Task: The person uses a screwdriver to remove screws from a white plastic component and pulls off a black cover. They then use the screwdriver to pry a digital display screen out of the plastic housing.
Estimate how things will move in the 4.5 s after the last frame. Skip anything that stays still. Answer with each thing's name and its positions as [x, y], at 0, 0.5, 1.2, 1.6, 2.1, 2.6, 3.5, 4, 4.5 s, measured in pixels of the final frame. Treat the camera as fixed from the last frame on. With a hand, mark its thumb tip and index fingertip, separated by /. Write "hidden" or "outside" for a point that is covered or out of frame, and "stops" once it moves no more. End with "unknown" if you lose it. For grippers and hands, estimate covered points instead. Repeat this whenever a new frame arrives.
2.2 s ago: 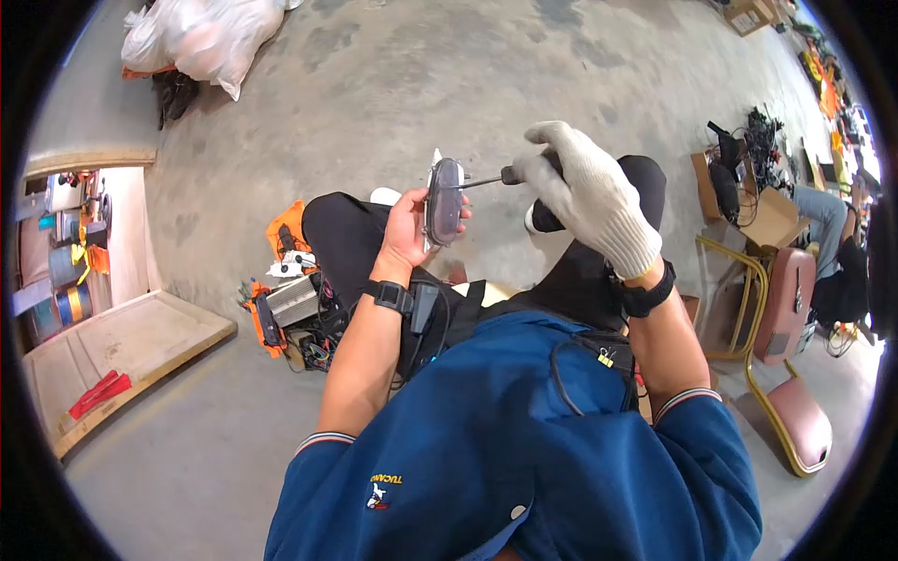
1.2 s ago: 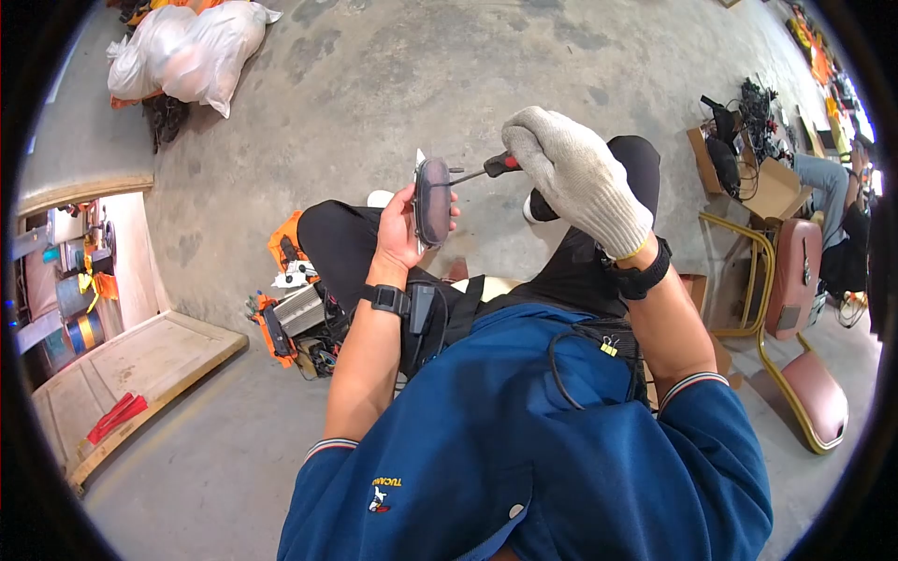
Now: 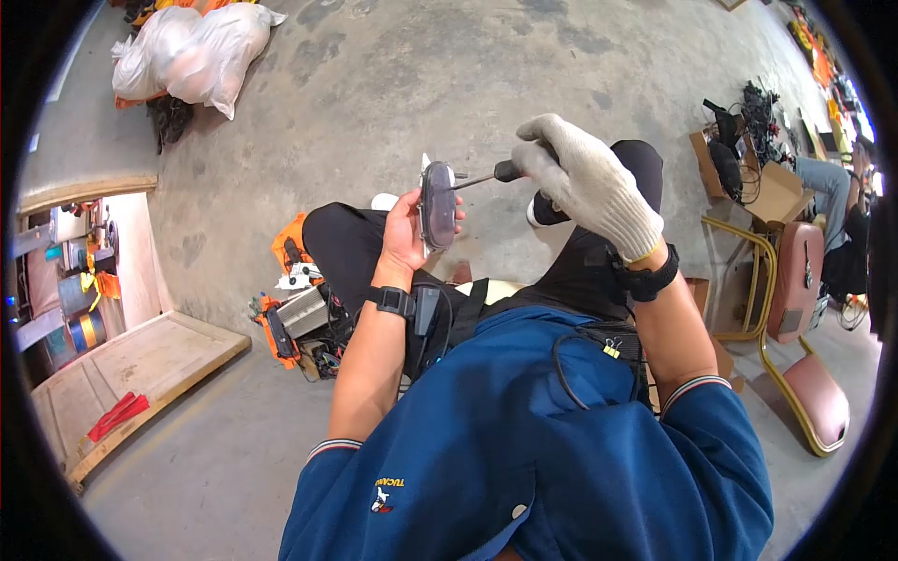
red and black screwdriver: [508, 171] [509, 171] [511, 170] [512, 167] [521, 154] [500, 176] [490, 171] [482, 171] [479, 172]
black oval cover: [441, 205] [440, 205] [440, 206] [440, 205] [438, 202] [451, 203] [469, 218] stops
white housing with digital display: [425, 205] [425, 205] [426, 206] [426, 206] [423, 204] [435, 204] [453, 211] [456, 214] [453, 220]
left hand: [416, 189]/[450, 185] [415, 188]/[449, 184] [416, 189]/[451, 185] [416, 188]/[451, 186] [412, 188]/[446, 184] [434, 190]/[455, 185] [457, 205]/[467, 195] [464, 210]/[466, 195] [453, 201]/[467, 200]
right hand: [541, 159]/[536, 138] [541, 161]/[534, 140] [544, 154]/[535, 138] [545, 157]/[536, 133] [560, 163]/[550, 139] [495, 208]/[486, 191] [471, 197]/[475, 193] [463, 204]/[471, 194] [459, 207]/[481, 179]

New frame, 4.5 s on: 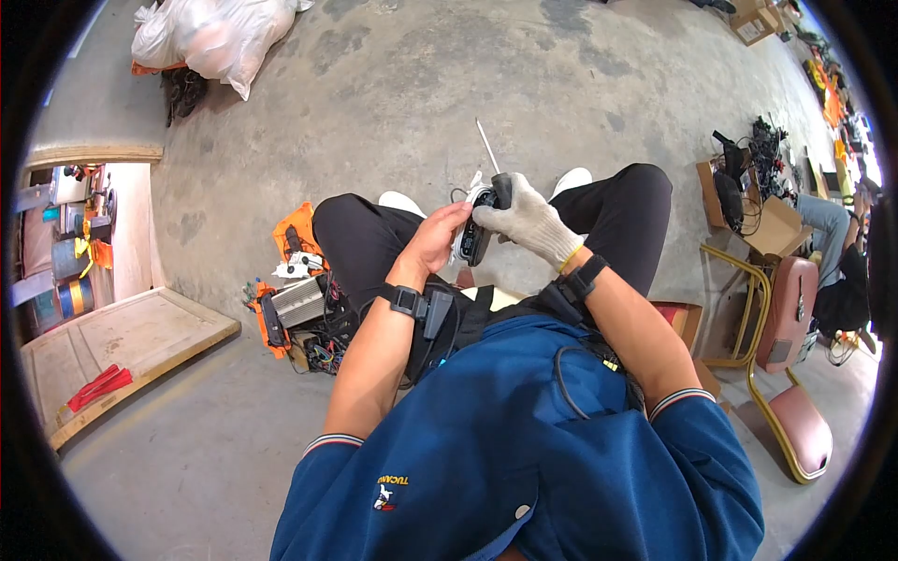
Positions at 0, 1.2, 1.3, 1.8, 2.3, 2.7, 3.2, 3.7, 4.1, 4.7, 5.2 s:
red and black screwdriver: [500, 180] [501, 200] [504, 198] [516, 196] [531, 195] [551, 179] [548, 196] [536, 198] [520, 203] stops
black oval cover: [483, 230] [467, 206] [469, 206] [475, 213] [471, 209] [473, 209] [474, 209] [482, 219] stops
white housing with digital display: [467, 224] [450, 206] stops
left hand: [469, 206]/[482, 206] [446, 189]/[473, 185] [446, 190]/[471, 185] [443, 187]/[469, 186] [466, 203]/[463, 186] [466, 204]/[464, 189] [462, 205]/[459, 185] [465, 211]/[468, 192] [466, 211]/[470, 188] [464, 210]/[470, 189] [460, 209]/[463, 190]
right hand: [477, 212]/[499, 187] [485, 227]/[486, 219] [489, 225]/[491, 217] [502, 225]/[505, 219] [537, 217]/[532, 199] [584, 188]/[579, 178] [578, 202]/[573, 195] [523, 225]/[525, 220] [507, 226]/[509, 223] [506, 229]/[506, 227] [505, 235]/[503, 227]

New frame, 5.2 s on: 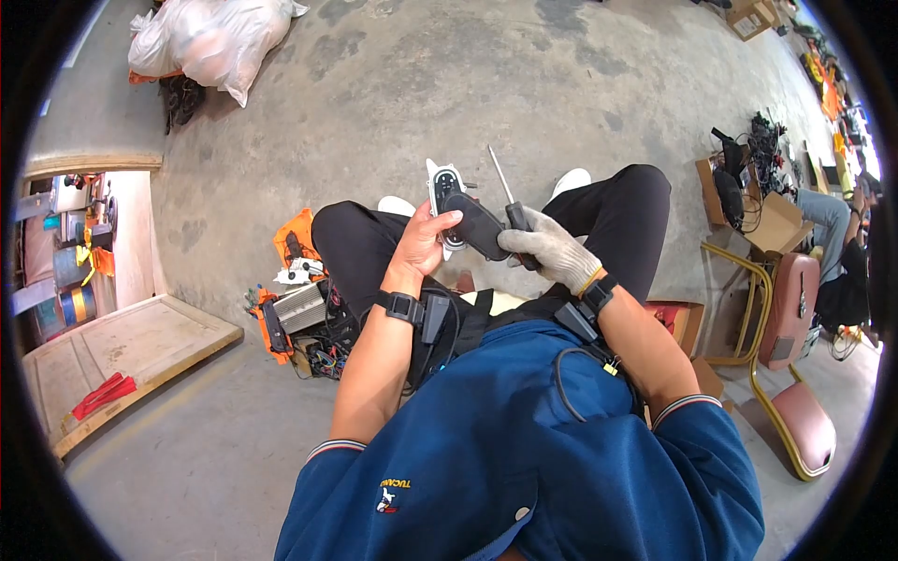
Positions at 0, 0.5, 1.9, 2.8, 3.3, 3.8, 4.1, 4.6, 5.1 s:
red and black screwdriver: [514, 209] [512, 209] [511, 212] [495, 189] [505, 189] [537, 188] [531, 193] [524, 216] [541, 210]
black oval cover: [477, 226] [479, 227] [478, 230] [477, 234] [470, 235] [475, 235] [477, 233] [489, 230] [503, 216]
right hand: [503, 239]/[502, 231] [503, 238]/[500, 227] [502, 238]/[499, 234] [483, 210]/[494, 206] [493, 211]/[499, 215] [521, 203]/[526, 209] [515, 205]/[519, 212] [508, 238]/[505, 236] [520, 228]/[511, 221]

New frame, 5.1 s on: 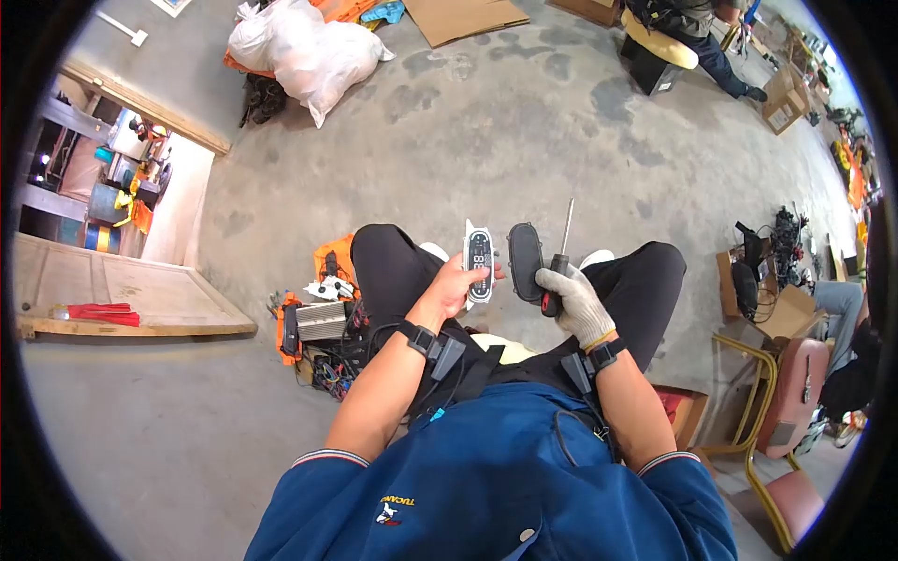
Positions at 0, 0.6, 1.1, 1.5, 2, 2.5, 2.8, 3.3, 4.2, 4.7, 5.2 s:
red and black screwdriver: [560, 261] [598, 259] [608, 260] [577, 267] [562, 270] [568, 266] [562, 267] [571, 268] [549, 261] [544, 260] [565, 257]
black oval cover: [526, 261] [567, 249] [572, 249] [544, 261] [532, 267] [535, 259] [529, 262] [538, 258] [516, 254] [510, 252] [509, 260]
white housing with digital display: [478, 264] [467, 236] [470, 255] [485, 252] [486, 258] [491, 260] [486, 270] [501, 257] [501, 250] stops
left hand: [488, 267]/[493, 255] [474, 220]/[483, 228] [465, 227]/[485, 245] [494, 256]/[501, 244] [493, 235]/[500, 255] [499, 243]/[504, 252] [495, 233]/[510, 255] [509, 266]/[515, 253] [504, 239]/[522, 236] [512, 247]/[521, 239] [518, 261]/[522, 250]
right hand: [539, 272]/[533, 268] [579, 259]/[576, 257] [587, 262]/[581, 256] [557, 271]/[552, 268] [546, 277]/[540, 272] [546, 275]/[541, 272] [540, 281]/[533, 274] [550, 272]/[543, 268] [525, 270]/[523, 266] [522, 271]/[526, 268] [548, 255]/[544, 263]

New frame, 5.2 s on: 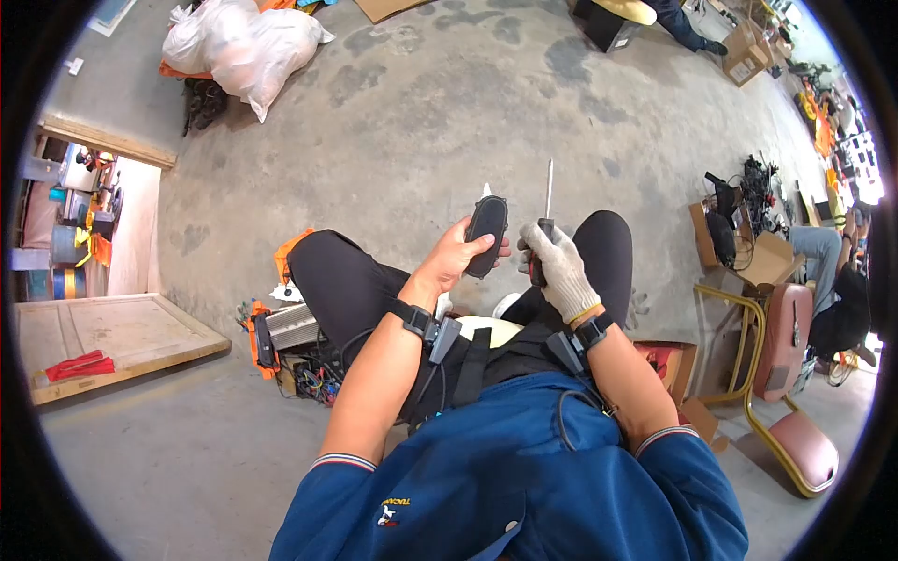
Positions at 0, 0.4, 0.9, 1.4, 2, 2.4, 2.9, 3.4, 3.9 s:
red and black screwdriver: [546, 226] [542, 226] [559, 224] [551, 221] [547, 223] [544, 225] [549, 232] [588, 239] [598, 245]
black oval cover: [485, 236] [500, 258] [510, 248] [514, 252] [513, 263] [509, 266] [514, 267] [548, 261] [559, 264]
white housing with digital display: [477, 224] [506, 254] [513, 245] [510, 246] [511, 252] [509, 256] [501, 254] [483, 241] [434, 221]
left hand: [495, 235]/[497, 222] [509, 260]/[516, 247] [506, 245]/[515, 238] [508, 256]/[511, 234] [511, 258]/[510, 242] [510, 259]/[506, 248] [501, 249]/[509, 248] [469, 228]/[494, 231] [441, 214]/[443, 210]
right hand: [529, 226]/[524, 235] [527, 230]/[520, 234] [541, 230]/[534, 227] [532, 228]/[532, 224] [527, 231]/[529, 231] [525, 231]/[526, 231] [534, 235]/[528, 237] [581, 224]/[572, 232] [593, 232]/[585, 234]

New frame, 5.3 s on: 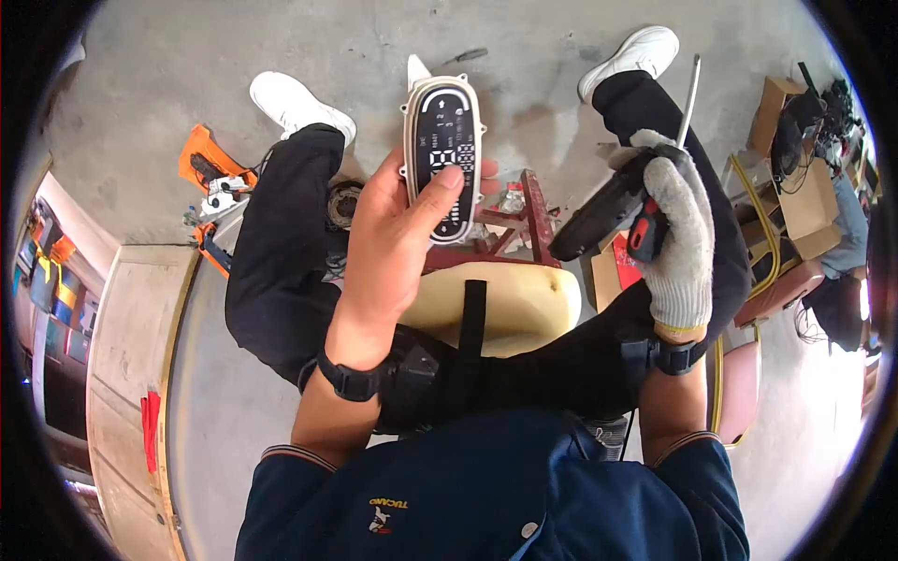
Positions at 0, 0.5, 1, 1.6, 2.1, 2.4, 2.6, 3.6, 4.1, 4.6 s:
red and black screwdriver: [669, 165] [660, 208] [631, 265] [600, 312] [578, 297] [576, 300] [575, 286] [566, 297] [568, 296] [562, 288]
black oval cover: [603, 210] [595, 235] [574, 280] [545, 321] [523, 311] [521, 315] [517, 304] [509, 316] [507, 312] [516, 291]
white housing with digital display: [443, 157] [438, 210] [442, 293] [425, 285] [410, 262] [434, 261] [440, 259] [487, 280] [503, 291] [506, 277]
left hand: [458, 163]/[466, 139] [450, 220]/[461, 190] [453, 299]/[465, 276] [432, 293]/[446, 270] [418, 267]/[428, 246] [443, 269]/[450, 246] [448, 269]/[456, 245] [489, 292]/[500, 268] [512, 315]/[513, 277] [512, 304]/[507, 272]
right hand: [662, 165]/[641, 139] [644, 205]/[631, 189] [623, 264]/[612, 252] [587, 316]/[578, 304] [554, 304]/[552, 290] [555, 308]/[551, 292] [548, 298]/[546, 276] [544, 311]/[536, 286] [540, 310]/[535, 287] [541, 295]/[528, 280]

